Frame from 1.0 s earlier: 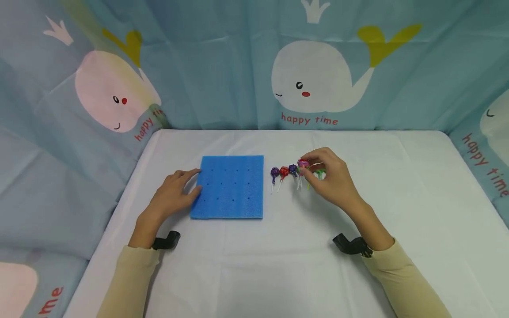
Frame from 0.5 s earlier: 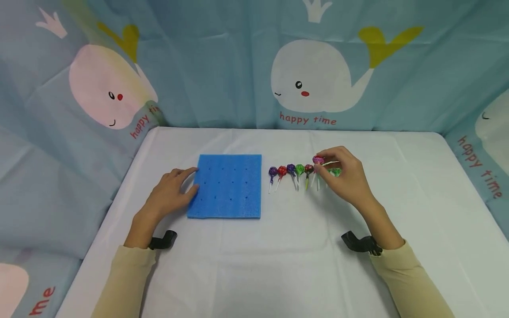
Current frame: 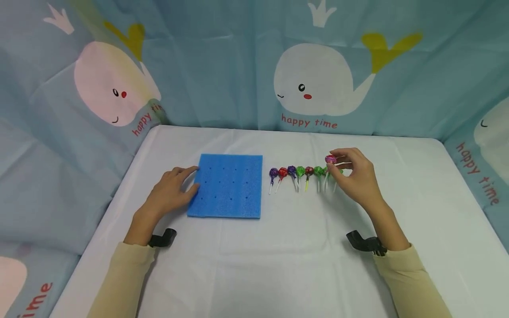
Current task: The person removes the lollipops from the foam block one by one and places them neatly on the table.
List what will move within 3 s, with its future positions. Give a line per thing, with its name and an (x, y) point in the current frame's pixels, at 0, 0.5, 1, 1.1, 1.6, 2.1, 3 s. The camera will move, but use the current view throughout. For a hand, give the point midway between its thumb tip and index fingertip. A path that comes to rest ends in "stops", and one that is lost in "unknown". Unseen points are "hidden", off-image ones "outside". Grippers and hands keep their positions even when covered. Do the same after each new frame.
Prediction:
pink lollipop: (330, 161) (344, 166) (352, 170) (351, 170) (347, 172) stops
right hand: (328, 160) (340, 166) (348, 169) (348, 169) (344, 170) stops

